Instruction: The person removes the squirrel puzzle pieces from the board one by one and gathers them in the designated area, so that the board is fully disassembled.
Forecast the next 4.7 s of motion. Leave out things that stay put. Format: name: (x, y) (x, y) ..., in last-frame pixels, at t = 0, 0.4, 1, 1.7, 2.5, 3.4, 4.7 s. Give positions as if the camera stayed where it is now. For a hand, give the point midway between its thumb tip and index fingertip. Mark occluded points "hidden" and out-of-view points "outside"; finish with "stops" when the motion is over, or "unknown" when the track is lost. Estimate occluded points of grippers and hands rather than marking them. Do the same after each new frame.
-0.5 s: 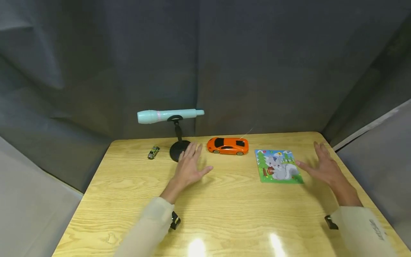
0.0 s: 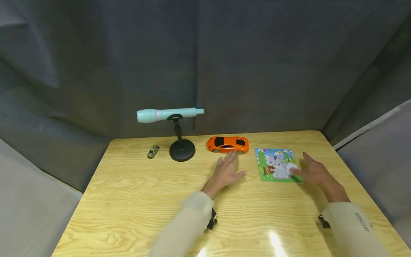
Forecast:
squirrel puzzle board: (279, 165) (279, 165) (273, 165) (249, 175) (232, 187) (206, 197) (206, 197)
puzzle piece with small trees and sun: (285, 156) (286, 156) (281, 156) (259, 166) (243, 177) (217, 185) (217, 184)
puzzle piece with blue sky and squirrel ear: (275, 156) (276, 156) (271, 156) (249, 166) (232, 177) (205, 185) (206, 184)
puzzle piece with large green pine tree: (264, 156) (265, 156) (259, 156) (237, 166) (220, 176) (193, 185) (191, 184)
puzzle piece with white squirrel tail: (289, 166) (290, 166) (284, 166) (259, 176) (242, 188) (217, 196) (218, 197)
left hand: (247, 161) (266, 172) (266, 178) (241, 189) (223, 203) (197, 216) (217, 200)
right hand: (300, 160) (297, 166) (290, 171) (267, 188) (253, 201) (228, 208) (225, 184)

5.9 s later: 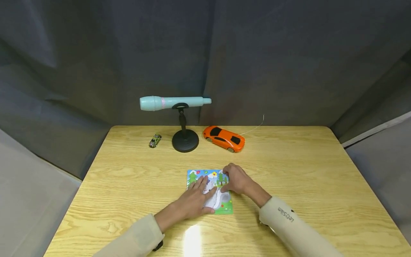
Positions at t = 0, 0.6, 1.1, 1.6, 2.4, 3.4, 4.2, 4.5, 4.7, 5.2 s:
puzzle piece with small trees and sun: (221, 178) (221, 178) (221, 178) (221, 178) (221, 177) (221, 177) (221, 177) (221, 177) (221, 177) (245, 167)
right hand: (227, 180) (227, 180) (227, 180) (227, 177) (228, 173) (227, 171) (225, 172) (223, 171) (226, 170) (252, 161)

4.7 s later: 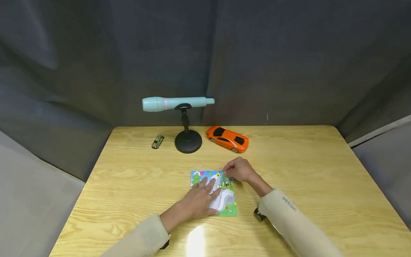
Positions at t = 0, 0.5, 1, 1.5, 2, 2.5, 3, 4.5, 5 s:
puzzle piece with small trees and sun: (225, 178) (250, 168) (281, 172) (288, 173) stops
left hand: (226, 198) (226, 199) (226, 199) (226, 198) (225, 198) (217, 198) stops
right hand: (230, 171) (257, 162) (286, 164) (293, 167) (287, 163) (251, 163) (226, 174) (222, 175) (223, 172)

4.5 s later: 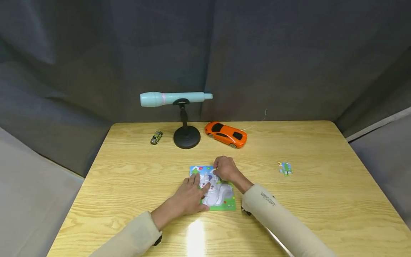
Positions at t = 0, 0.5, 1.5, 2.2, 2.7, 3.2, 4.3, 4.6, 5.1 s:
puzzle piece with blue sky and squirrel ear: (211, 173) (213, 172) (260, 163) (268, 166) stops
right hand: (220, 170) (221, 167) (269, 159) (276, 162) (263, 157) (226, 163) (208, 172) (208, 171) (207, 169)

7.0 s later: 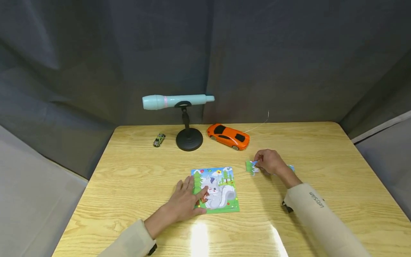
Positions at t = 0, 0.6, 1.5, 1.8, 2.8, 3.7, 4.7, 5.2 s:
puzzle piece with white squirrel tail: (226, 188) (226, 188) (226, 188) (226, 188) (226, 188) (226, 188) (258, 179) (289, 184)
left hand: (213, 196) (213, 196) (221, 201) (221, 201) (224, 203) stops
right hand: (260, 162) (252, 162) (232, 182) (231, 186) (231, 181) (230, 182) (265, 172) (295, 176)

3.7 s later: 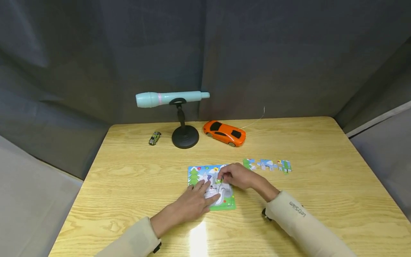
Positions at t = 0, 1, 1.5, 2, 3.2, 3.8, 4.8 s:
puzzle piece with white squirrel tail: (222, 185) (254, 175) (285, 180) (291, 184) stops
right hand: (227, 179) (261, 169) (291, 172) (295, 175) (252, 166) (221, 175) (216, 179)

